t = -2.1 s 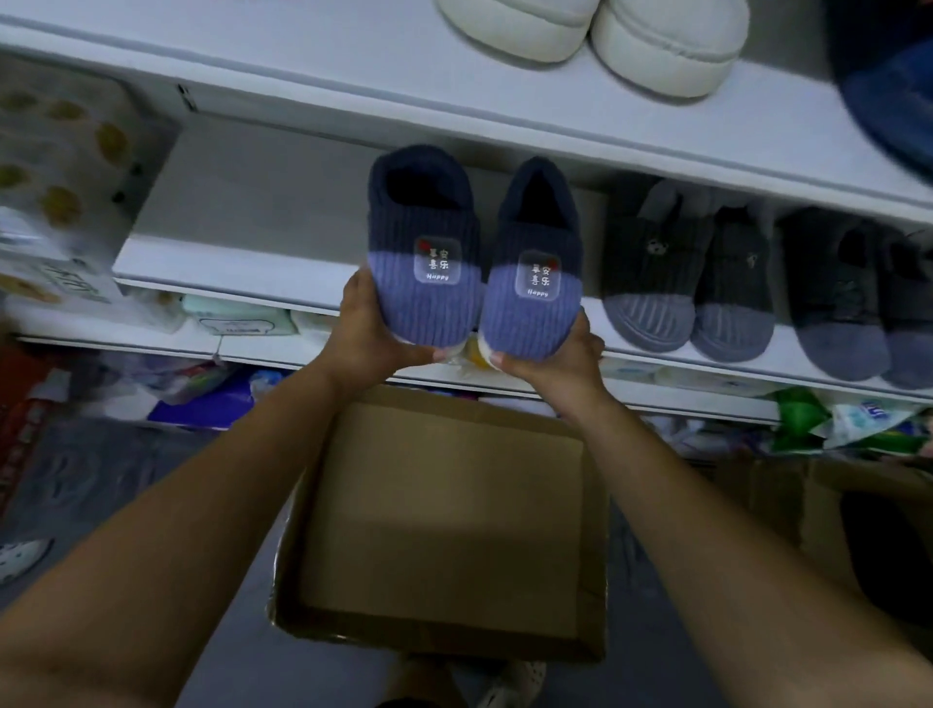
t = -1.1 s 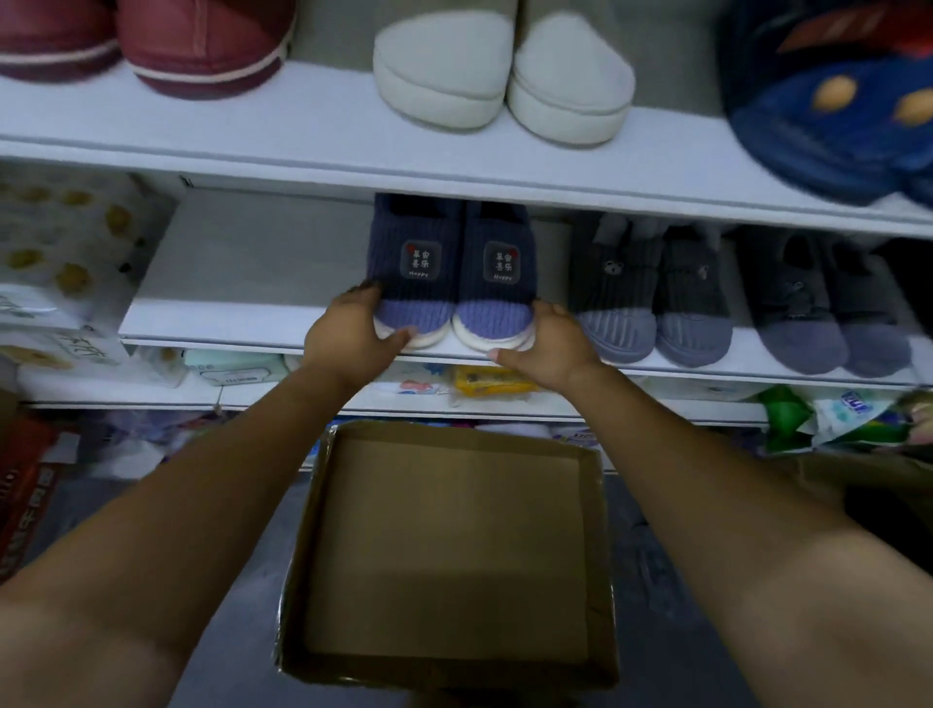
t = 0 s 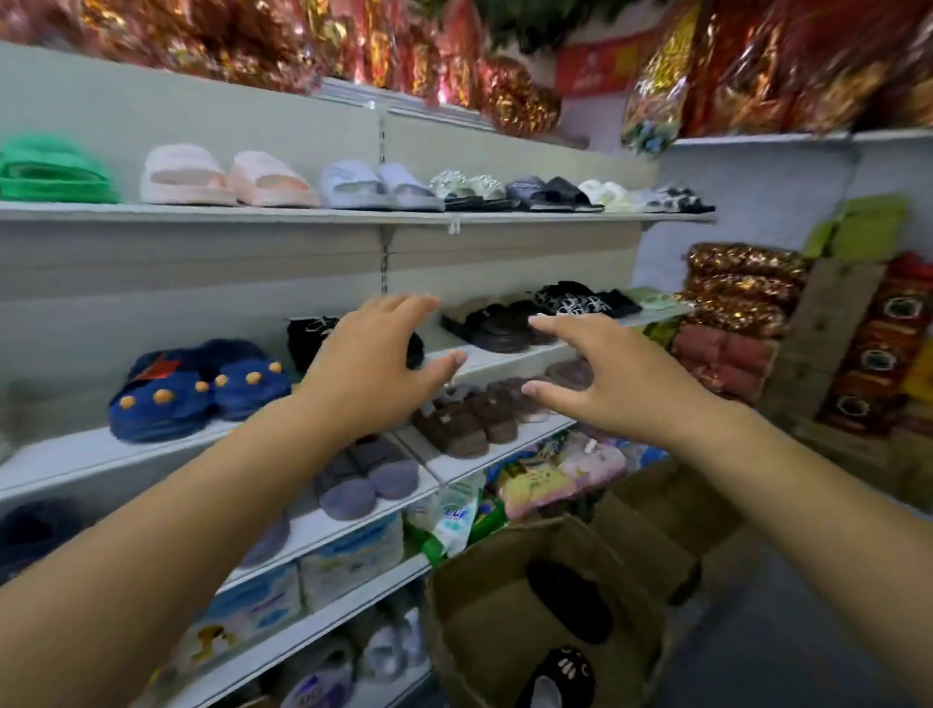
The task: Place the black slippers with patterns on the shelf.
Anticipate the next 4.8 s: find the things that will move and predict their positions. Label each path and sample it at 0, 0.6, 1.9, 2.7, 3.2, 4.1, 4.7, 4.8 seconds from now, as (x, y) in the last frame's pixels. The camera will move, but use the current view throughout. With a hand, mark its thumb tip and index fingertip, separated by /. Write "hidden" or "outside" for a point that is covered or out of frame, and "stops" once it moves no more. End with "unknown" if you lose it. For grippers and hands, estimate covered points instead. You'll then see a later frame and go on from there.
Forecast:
black cat-face slipper: (558, 682) (558, 682) (558, 682) (553, 676) (551, 680) (499, 636) (519, 621) (524, 614)
black cat-face slipper: (570, 599) (570, 599) (570, 599) (559, 595) (544, 608) (549, 624) (556, 611) (559, 603)
left hand: (464, 350)/(437, 297) (636, 219)/(615, 178) (564, 511)/(530, 514) (558, 665)/(555, 690) (549, 665)/(547, 685) (534, 643)/(535, 662) (534, 616)/(523, 648) (542, 612)/(529, 642)
right hand: (523, 384)/(526, 311) (691, 245)/(694, 190) (599, 511)/(584, 499) (573, 601)/(570, 586) (557, 606)/(563, 611) (562, 624)/(576, 630) (567, 608)/(566, 615) (575, 595)/(572, 608)

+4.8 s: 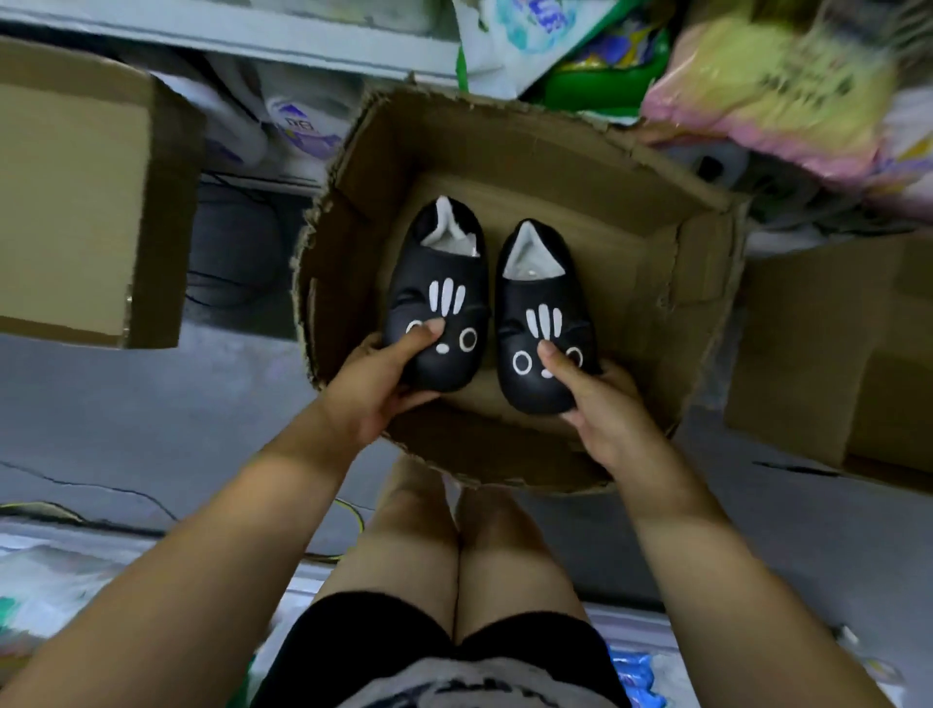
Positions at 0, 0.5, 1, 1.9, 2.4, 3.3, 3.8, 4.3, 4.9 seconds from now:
black cat-face slipper: (437, 295) outside hidden hidden hidden outside outside outside outside
black cat-face slipper: (542, 317) (251, 305) hidden hidden outside outside outside outside outside
left hand: (442, 325)/(425, 324) outside/(7, 428) unknown
right hand: (535, 351)/(546, 342) (211, 415)/(338, 306) unknown

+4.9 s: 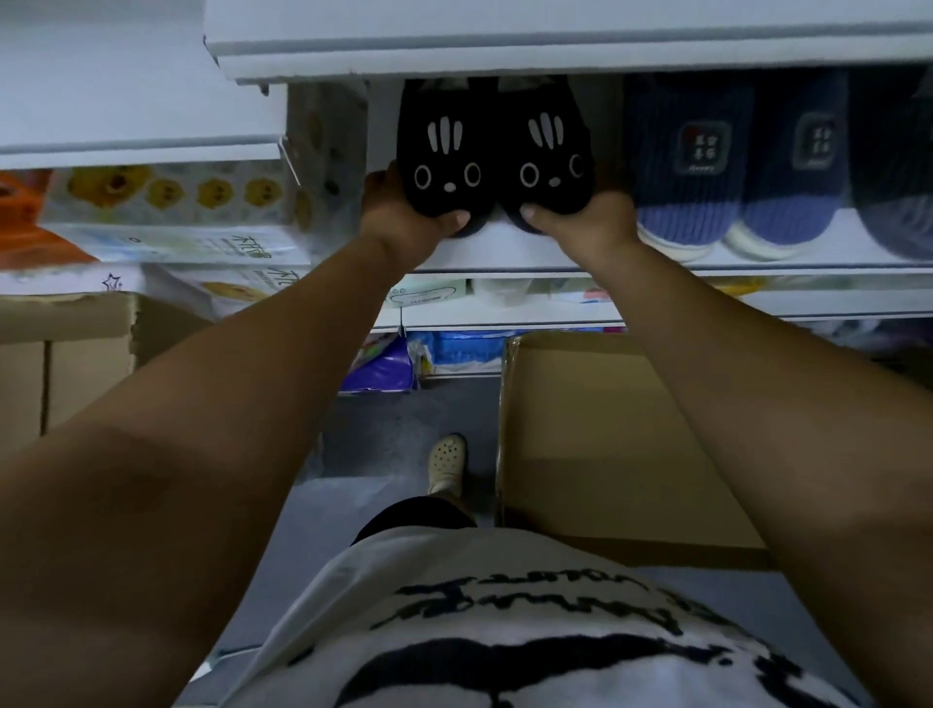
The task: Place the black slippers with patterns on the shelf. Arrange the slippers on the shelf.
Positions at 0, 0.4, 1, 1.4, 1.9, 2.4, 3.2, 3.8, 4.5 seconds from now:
left hand: (468, 216)/(414, 174) (483, 242)/(443, 194) outside outside outside unknown
right hand: (518, 208)/(561, 179) (561, 248)/(593, 185) outside outside outside unknown

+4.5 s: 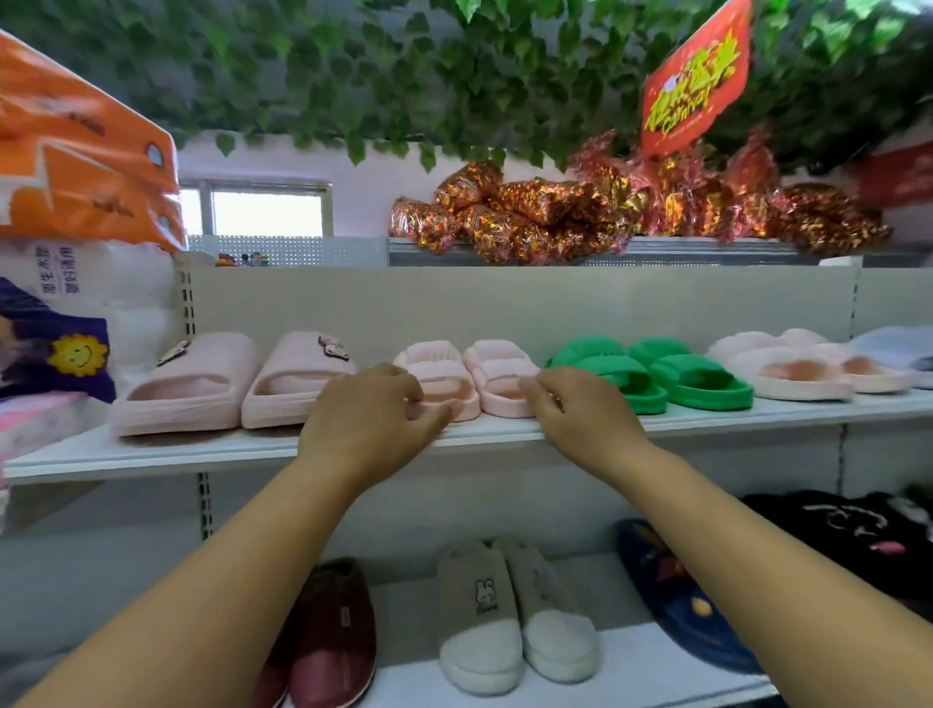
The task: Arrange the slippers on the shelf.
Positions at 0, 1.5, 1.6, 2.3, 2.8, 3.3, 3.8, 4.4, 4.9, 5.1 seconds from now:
small pink puffy slide: (436, 378) hidden hidden hidden hidden hidden hidden hidden (760, 385) (760, 385)
small pink puffy slide: (504, 377) hidden hidden hidden hidden hidden hidden hidden (884, 378) (884, 378)
beige and white bunny slipper: (478, 616) (480, 615) (479, 616) (478, 637) (478, 637) (478, 637) (478, 637) (478, 637) hidden hidden
left hand: (454, 399)/(418, 407) (492, 680)/(451, 629) (492, 681)/(450, 636) outside outside outside outside outside outside outside/(869, 373)
right hand: (527, 382)/(541, 417) (570, 665)/(566, 619) (572, 664)/(569, 618) outside outside outside outside outside outside outside

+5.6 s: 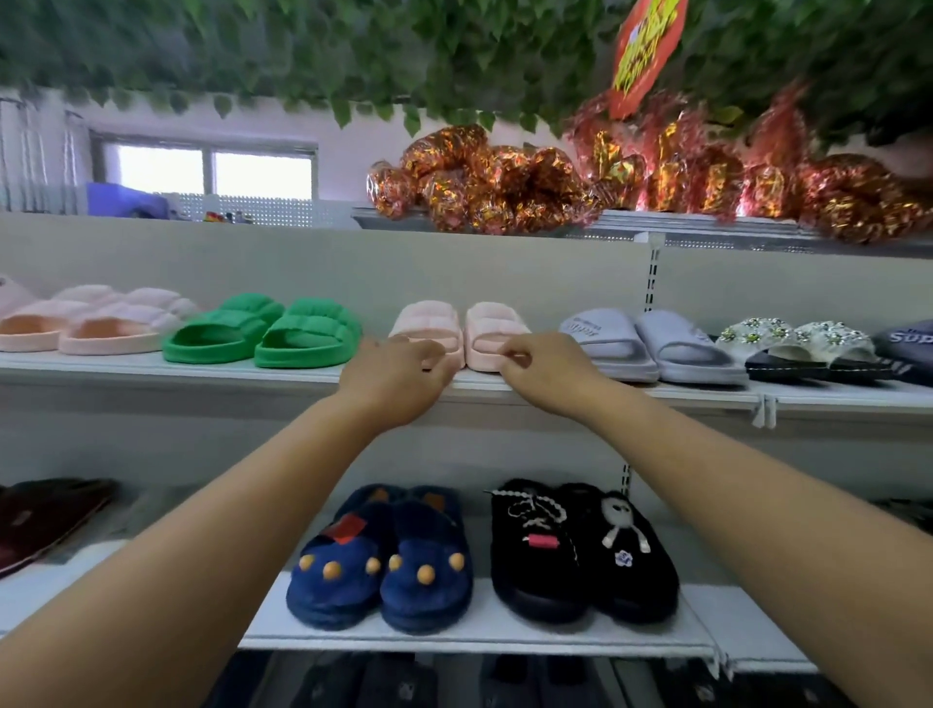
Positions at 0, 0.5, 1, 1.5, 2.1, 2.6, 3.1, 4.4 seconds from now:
left hand: (455, 358)/(446, 357) (509, 352)/(492, 329) (641, 385)/(610, 372) (639, 385)/(606, 357) outside outside outside outside
right hand: (505, 361)/(494, 358) (578, 342)/(580, 326) (691, 388)/(694, 385) (719, 403)/(722, 373) outside outside outside outside

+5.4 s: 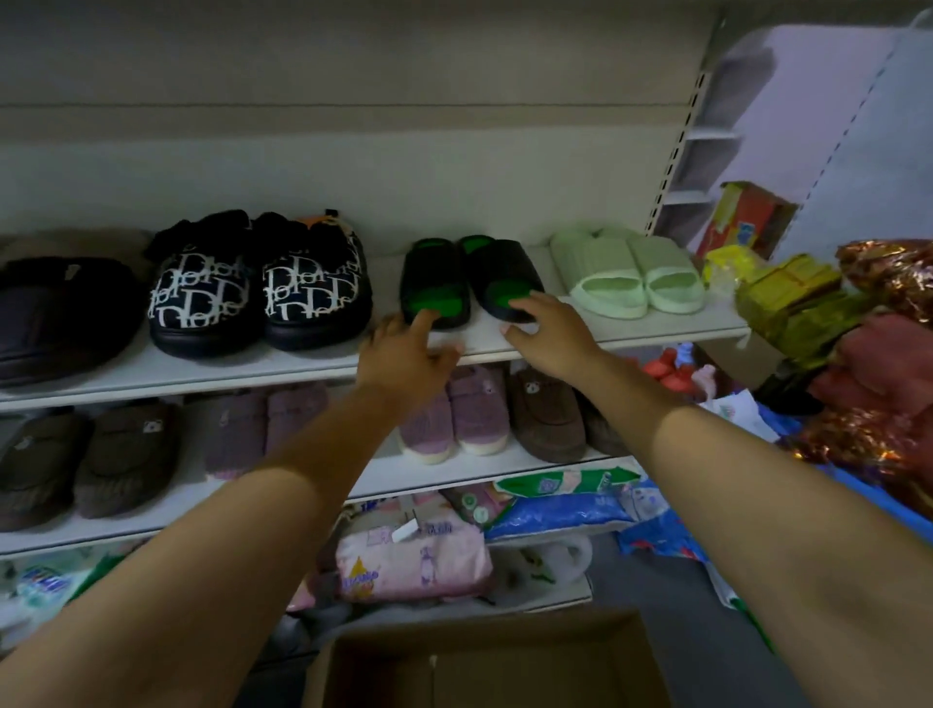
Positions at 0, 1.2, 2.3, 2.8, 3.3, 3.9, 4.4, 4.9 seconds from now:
left hand: (453, 346)/(433, 314) (566, 459)/(547, 423) (250, 524)/(231, 482) (34, 533)/outside (22, 527)/(2, 501) outside (236, 405)/(184, 305) (572, 23)/outside
right hand: (503, 332)/(509, 308) (610, 441)/(620, 419) (368, 503)/(374, 463) (124, 517)/(156, 474) (125, 512)/(153, 469) (138, 527)/(163, 445) (433, 437)/(421, 324) (676, 265)/(700, 141)

